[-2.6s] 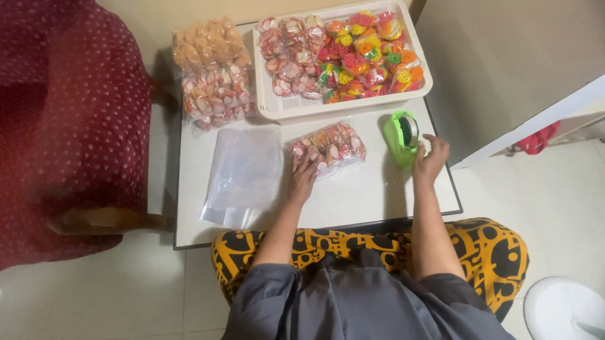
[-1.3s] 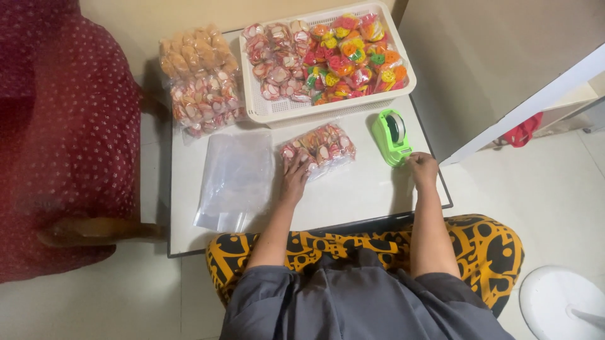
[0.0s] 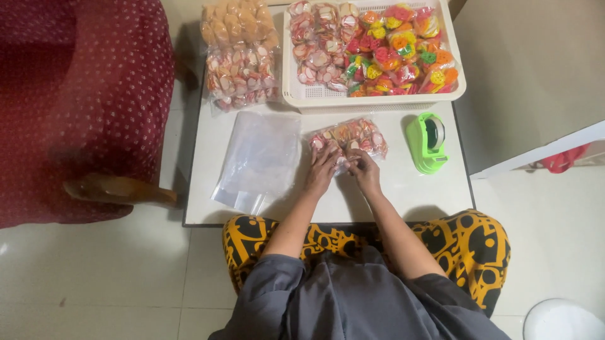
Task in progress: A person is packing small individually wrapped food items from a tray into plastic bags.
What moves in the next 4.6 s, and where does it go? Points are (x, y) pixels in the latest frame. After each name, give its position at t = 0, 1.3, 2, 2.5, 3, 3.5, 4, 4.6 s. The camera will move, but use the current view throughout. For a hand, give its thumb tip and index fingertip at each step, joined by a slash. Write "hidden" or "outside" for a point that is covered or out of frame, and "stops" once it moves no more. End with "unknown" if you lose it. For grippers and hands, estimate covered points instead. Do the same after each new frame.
filled clear bag of red-white snack packets: (348, 144) (347, 144) (348, 144) (346, 144) (345, 147) (352, 171) (350, 159) (351, 158)
left hand: (337, 166)/(341, 151) (337, 166)/(341, 151) (338, 168)/(342, 152) (338, 169)/(348, 159) (330, 181)/(320, 148) (324, 154)/(319, 159) (318, 153)/(313, 153) (343, 166)/(343, 147)
right hand: (345, 165)/(349, 150) (347, 164)/(360, 141) (346, 163)/(372, 143) (355, 162)/(376, 142) (371, 155)/(385, 144) (390, 148)/(394, 152) (384, 154)/(387, 147) (349, 165)/(351, 145)

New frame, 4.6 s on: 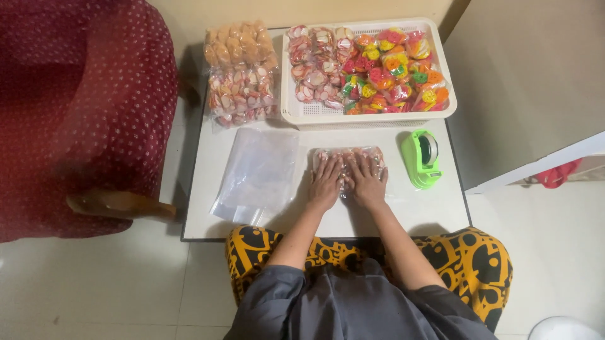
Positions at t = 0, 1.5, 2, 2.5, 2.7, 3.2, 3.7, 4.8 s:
filled clear bag of red-white snack packets: (349, 170) (317, 170) (237, 100) (225, 74) (226, 75) (232, 75) stops
clear plastic bag: hidden hidden hidden hidden hidden hidden (258, 176) (251, 156)
left hand: (341, 179)/(341, 160) (296, 188)/(292, 176) (228, 131)/(216, 113) (217, 109)/(202, 91) (217, 111)/(200, 93) (220, 124)/(194, 112) (254, 161)/(244, 149) (233, 169)/(233, 166)
right hand: (347, 177)/(349, 158) (348, 180)/(351, 157) (277, 117)/(279, 89) (257, 92)/(258, 67) (257, 93)/(258, 69) (284, 116)/(280, 90) (326, 153)/(322, 144) (294, 201)/(286, 183)

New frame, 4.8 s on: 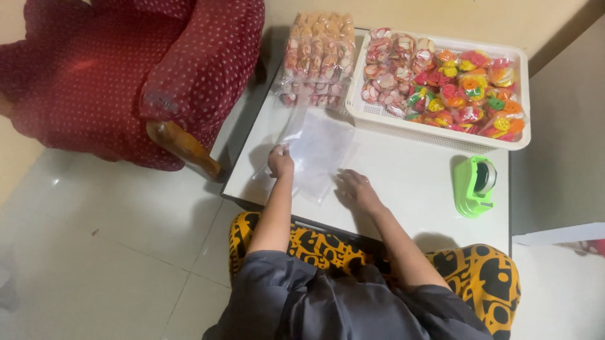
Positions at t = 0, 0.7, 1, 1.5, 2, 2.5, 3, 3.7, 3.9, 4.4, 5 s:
clear plastic bag: (307, 142) (274, 107) (284, 99) (388, 165) (380, 184) (377, 183) (389, 189) (387, 177) (386, 178) (387, 172) (388, 167)
left hand: (288, 149)/(288, 146) (253, 120)/(251, 117) (287, 125)/(287, 121) (338, 143)/(343, 141) (351, 139)/(356, 136) (336, 132)/(321, 125) (371, 221)/(372, 198) (361, 179)/(361, 182) (362, 178)/(361, 181) (375, 186)/(380, 181) (359, 188)/(369, 173)
right hand: (340, 191)/(336, 173) (327, 210)/(321, 190) (324, 206)/(324, 182) (383, 186)/(412, 157) (413, 208)/(412, 191) (417, 206)/(419, 206) (427, 189)/(423, 197) (405, 202)/(401, 200) (399, 208)/(398, 202) (403, 207)/(406, 182) (413, 201)/(409, 182)

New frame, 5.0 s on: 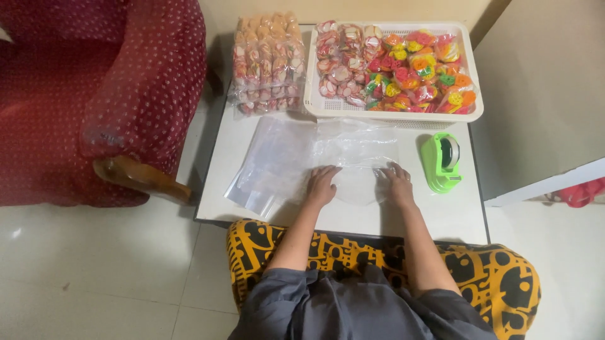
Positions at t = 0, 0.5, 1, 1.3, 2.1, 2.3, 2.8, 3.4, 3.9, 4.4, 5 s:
small red-white snack packet: (352, 93) (352, 93) (352, 93) (350, 96) (353, 109) (372, 90) (358, 170) (360, 171) (361, 145) stops
small red-white snack packet: (357, 76) (357, 76) (357, 76) (357, 76) (357, 76) (357, 76) (357, 76) (357, 76) (357, 76) (339, 68) (351, 76)
left hand: (331, 186)/(339, 169) (334, 182)/(338, 167) (333, 173)/(340, 168) (333, 176)/(341, 170) (339, 176)/(343, 170) (343, 182)/(343, 170) (338, 183)/(343, 166) (340, 181)/(343, 160) (332, 154)/(327, 148) (332, 148)/(329, 138) (334, 151)/(328, 142)
right hand: (386, 189)/(379, 170) (394, 152)/(391, 147) (368, 106)/(365, 100) (354, 119)/(349, 106) (349, 119)/(350, 105) (378, 86)/(374, 78) (366, 189)/(355, 172) (359, 187)/(359, 164) (376, 118)/(376, 114) (345, 88)/(345, 67) (359, 94)/(362, 82)

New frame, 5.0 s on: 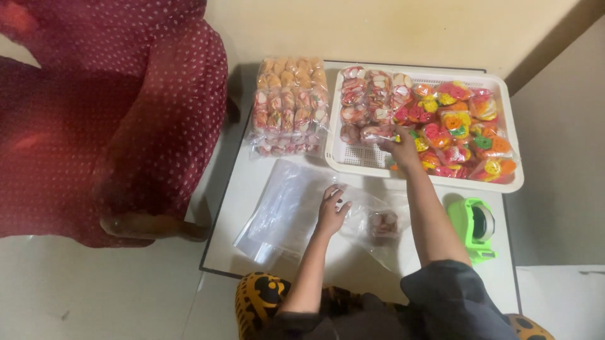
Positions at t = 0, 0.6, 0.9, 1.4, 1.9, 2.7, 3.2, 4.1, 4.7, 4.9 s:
clear plastic bag: (376, 223) (382, 225) (383, 217) (380, 213) (384, 216) (372, 216) (381, 217) (382, 211) stops
small red-white snack packet: (377, 134) (389, 250) (379, 235) (363, 215) stops
small red-white snack packet: (366, 128) (366, 128) (366, 128) (366, 128) (366, 128) (372, 137) (395, 144) (380, 245) (406, 220) (405, 212)
left hand: (352, 204)/(346, 191) (367, 232)/(352, 195) (354, 232)/(355, 198) (349, 231)/(354, 200) (351, 217)/(351, 195) (350, 208)/(351, 200) (349, 215)/(351, 202) (352, 231)/(351, 224) (355, 225)/(356, 223) (360, 218)/(354, 215)
right hand: (381, 141)/(385, 128) (390, 245)/(390, 234) (380, 238)/(384, 228) (370, 242)/(368, 223) (393, 227)/(389, 222) (367, 147)/(364, 132) (392, 152)/(397, 136) (389, 232)/(387, 242) (394, 238)/(396, 221) (394, 239)/(400, 214)

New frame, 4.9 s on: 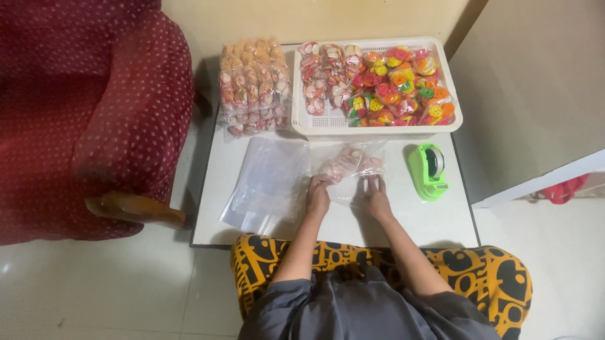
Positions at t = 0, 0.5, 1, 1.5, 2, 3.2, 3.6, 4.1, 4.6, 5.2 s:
clear plastic bag: (350, 171) (346, 172) (345, 172) (338, 181) (348, 176) (348, 170) (349, 170) (341, 173) (340, 174) (336, 177)
small red-white snack packet: (315, 90) (315, 90) (315, 90) (317, 90) (338, 118) (359, 190) (347, 185) (338, 189) stops
small red-white snack packet: (315, 106) (315, 106) (315, 106) (315, 106) (315, 106) (315, 106) (315, 106) (315, 106) (315, 106) (318, 122)
left hand: (330, 177)/(326, 176) (327, 190)/(336, 183) (311, 174)/(314, 172) (314, 175)/(317, 170) (316, 179)/(318, 174) (330, 192)/(321, 185) (330, 191)/(322, 184) (308, 177)/(306, 173) (296, 165)/(294, 161) (294, 164)/(293, 161)
right hand: (367, 198)/(368, 174) (364, 172)/(361, 169) (331, 122)/(328, 113) (315, 104)/(314, 93) (343, 115)/(346, 112) (360, 198)/(362, 188) (359, 197)/(357, 190) (369, 161)/(363, 157) (320, 127)/(314, 125) (314, 138)/(313, 125)

